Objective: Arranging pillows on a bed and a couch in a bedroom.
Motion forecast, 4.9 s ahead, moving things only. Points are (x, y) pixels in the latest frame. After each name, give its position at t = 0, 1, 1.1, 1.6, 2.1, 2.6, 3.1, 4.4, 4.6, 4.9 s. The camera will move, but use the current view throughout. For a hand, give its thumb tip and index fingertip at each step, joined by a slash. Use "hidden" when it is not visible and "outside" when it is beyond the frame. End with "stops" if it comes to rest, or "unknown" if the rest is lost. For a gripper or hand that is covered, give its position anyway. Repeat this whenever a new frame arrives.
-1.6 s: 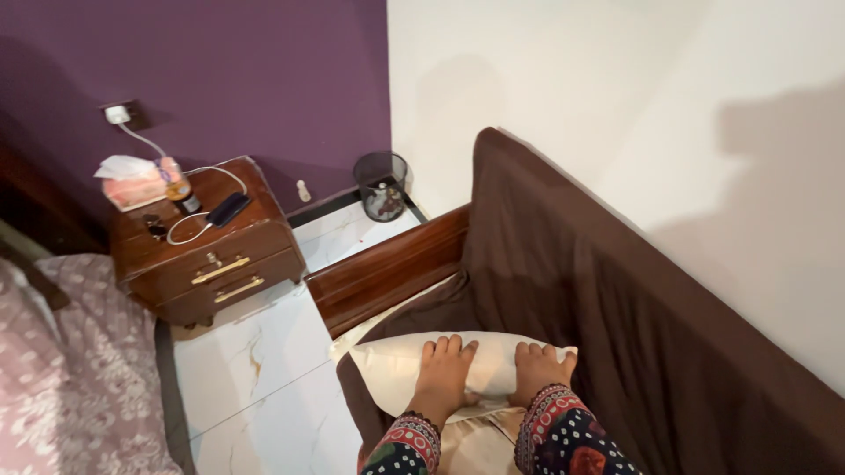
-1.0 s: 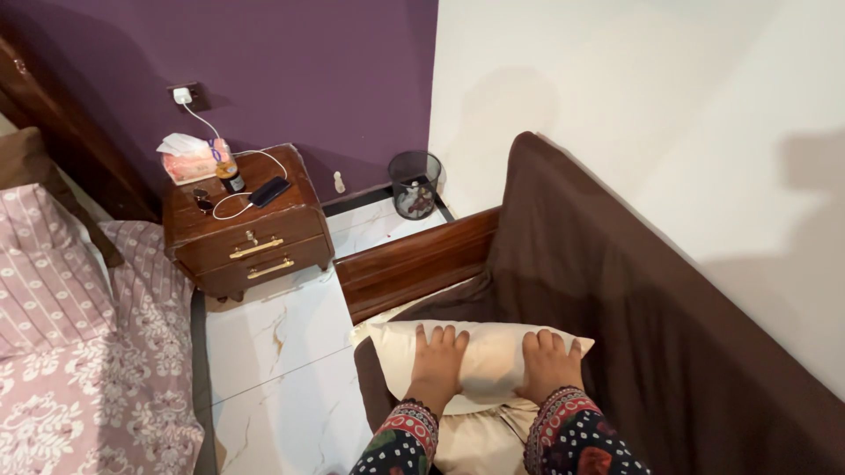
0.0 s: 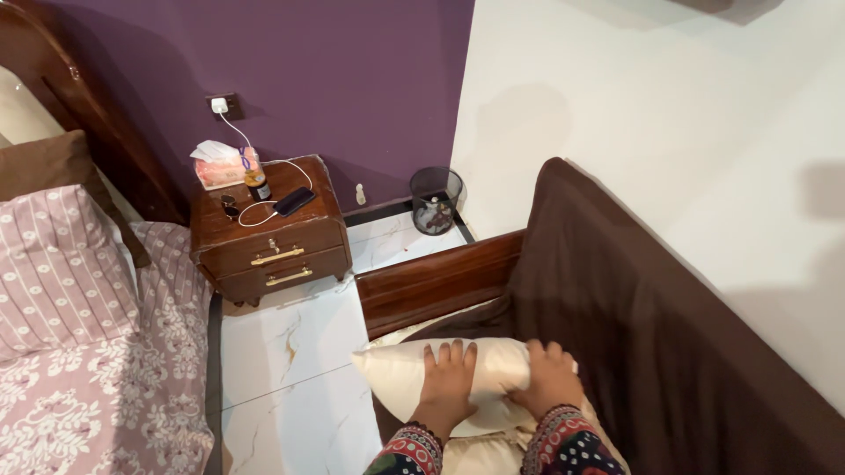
plain cream cushion: (483, 380) (414, 379) (409, 378) (370, 382) (308, 370) (238, 353) (131, 342) outside outside outside
left hand: (475, 405)/(470, 343) (398, 385)/(394, 335) (384, 381)/(377, 331) (325, 376)/(325, 346) (246, 358)/(246, 328) (160, 348)/(152, 319) (51, 352)/(23, 320) outside outside outside
right hand: (511, 399)/(527, 348) (406, 392)/(425, 324) (415, 400)/(426, 330) (340, 376)/(351, 337) (270, 346)/(276, 326) (204, 335)/(194, 303) (87, 315)/(68, 298) outside outside outside

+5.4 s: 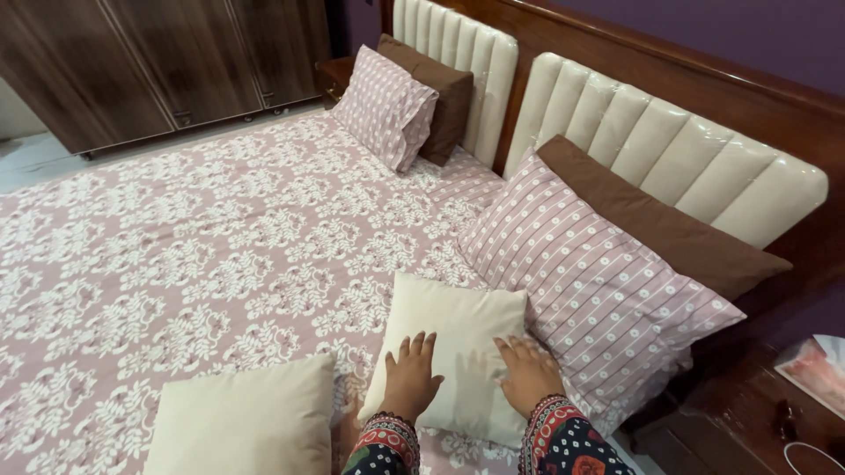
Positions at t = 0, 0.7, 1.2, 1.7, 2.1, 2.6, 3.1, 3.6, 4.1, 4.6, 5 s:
left hand: (439, 379)/(431, 333) (505, 440)/(503, 391) outside outside outside unknown
right hand: (500, 381)/(499, 337) outside/(575, 437) outside outside unknown

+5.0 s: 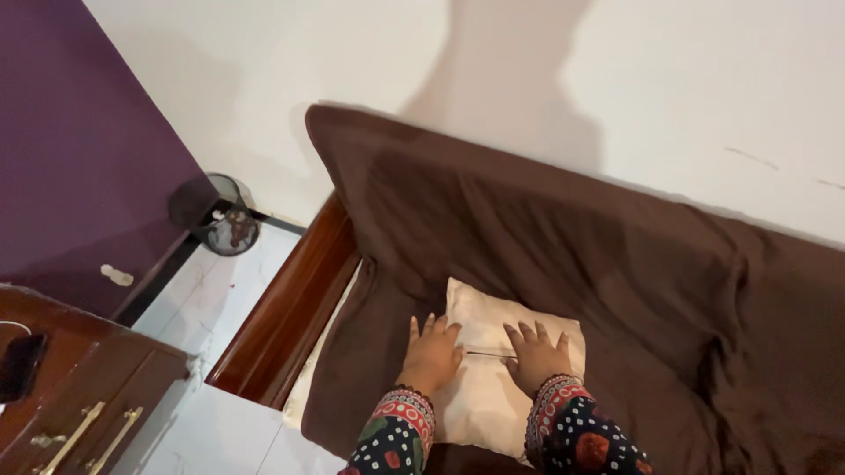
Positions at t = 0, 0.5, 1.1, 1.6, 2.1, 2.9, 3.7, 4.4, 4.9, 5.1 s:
beige zippered cushion: (502, 369) (502, 369) (502, 369) (503, 375) (527, 373) (412, 327) (72, 444) outside outside outside
left hand: (461, 351)/(457, 325) (467, 330)/(460, 306) (476, 312)/(452, 272) (488, 341)/(481, 332) (510, 334)/(519, 323) (420, 272)/(425, 262) outside/(2, 348) outside unknown
right hand: (505, 361)/(508, 324) (496, 346)/(502, 313) (502, 345)/(512, 315) (502, 355)/(521, 304) (516, 359)/(537, 294) (428, 300)/(440, 263) (66, 360)/(69, 342) outside outside unknown

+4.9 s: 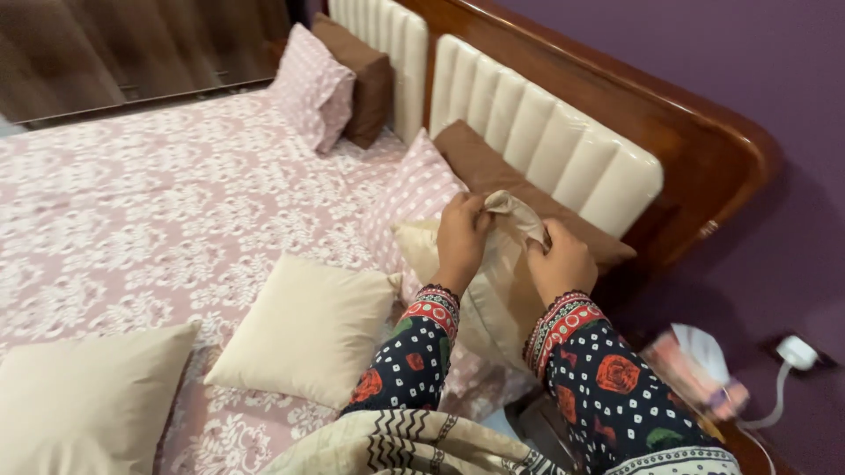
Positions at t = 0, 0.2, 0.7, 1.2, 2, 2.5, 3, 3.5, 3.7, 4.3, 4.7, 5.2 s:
beige zippered cushion: (491, 290) (467, 265) (404, 224) (382, 212) (337, 198) (304, 199) (304, 199) hidden hidden hidden hidden hidden
left hand: (488, 212)/(487, 201) (464, 185)/(463, 174) (381, 148)/(380, 136) (370, 175)/(358, 156) (342, 220)/(326, 199) (224, 250)/(191, 245) (21, 405)/outside outside outside unknown
right hand: (530, 237)/(539, 230) (504, 206)/(510, 196) (424, 167)/(427, 157) (395, 183)/(398, 163) (350, 226)/(345, 195) (234, 246)/(229, 216) (39, 394)/outside outside outside unknown

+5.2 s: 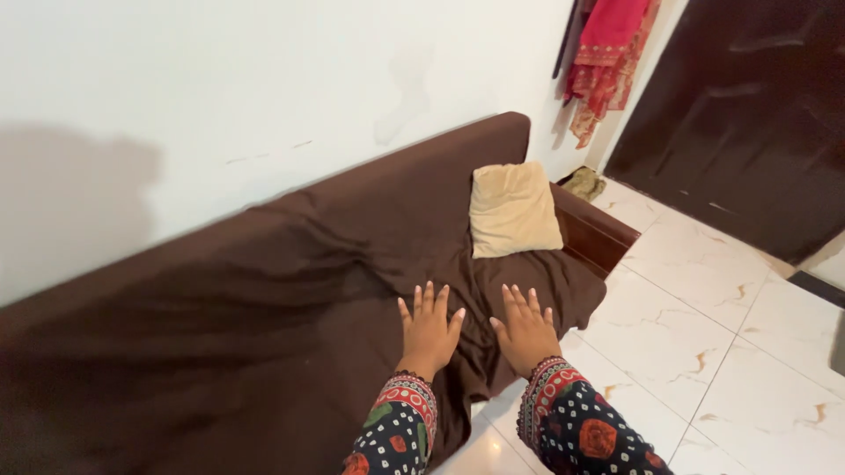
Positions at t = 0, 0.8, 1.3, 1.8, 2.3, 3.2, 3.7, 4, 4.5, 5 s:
wrinkled tan cushion: (514, 210) (514, 210) (514, 210) (514, 210) (514, 210) (514, 210) (480, 207) (485, 207) (491, 205) (482, 202)
left hand: (461, 312)/(443, 287) (523, 235)/(507, 217) (526, 208)/(508, 192) (500, 185)/(482, 172) (480, 183)/(461, 169) (466, 188)/(447, 176) (457, 205)/(455, 201) (474, 195)/(462, 195) (483, 198)/(465, 185) (468, 197)/(466, 192)
right hand: (493, 320)/(507, 286) (535, 243)/(547, 219) (546, 211)/(554, 190) (518, 190)/(523, 169) (502, 181)/(500, 162) (481, 179)/(470, 167) (481, 188)/(464, 170) (497, 189)/(476, 178) (491, 192)/(477, 187) (484, 188)/(475, 178)

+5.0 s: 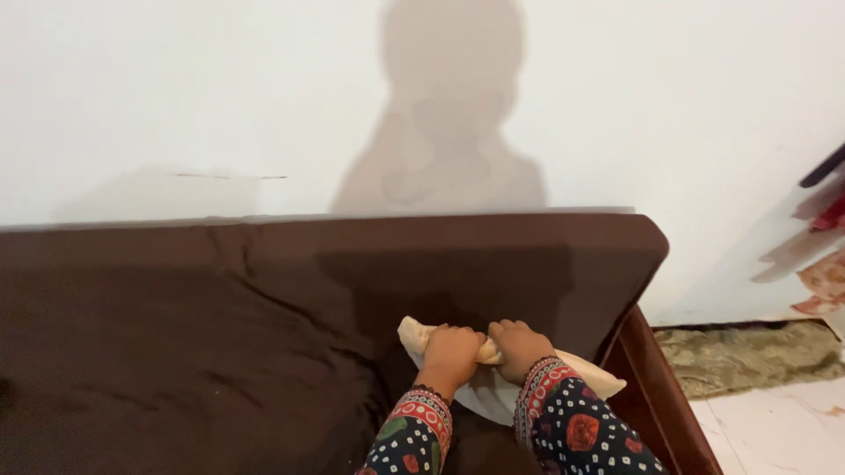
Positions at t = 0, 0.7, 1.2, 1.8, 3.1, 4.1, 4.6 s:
wrinkled tan cushion: (499, 373) (397, 367) (292, 409) outside outside hidden hidden
left hand: (473, 359)/(478, 348) (362, 370)/(364, 355) (246, 431)/(246, 409) outside outside unknown
right hand: (495, 367)/(494, 341) (408, 365)/(394, 335) (299, 397)/(275, 376) outside outside unknown

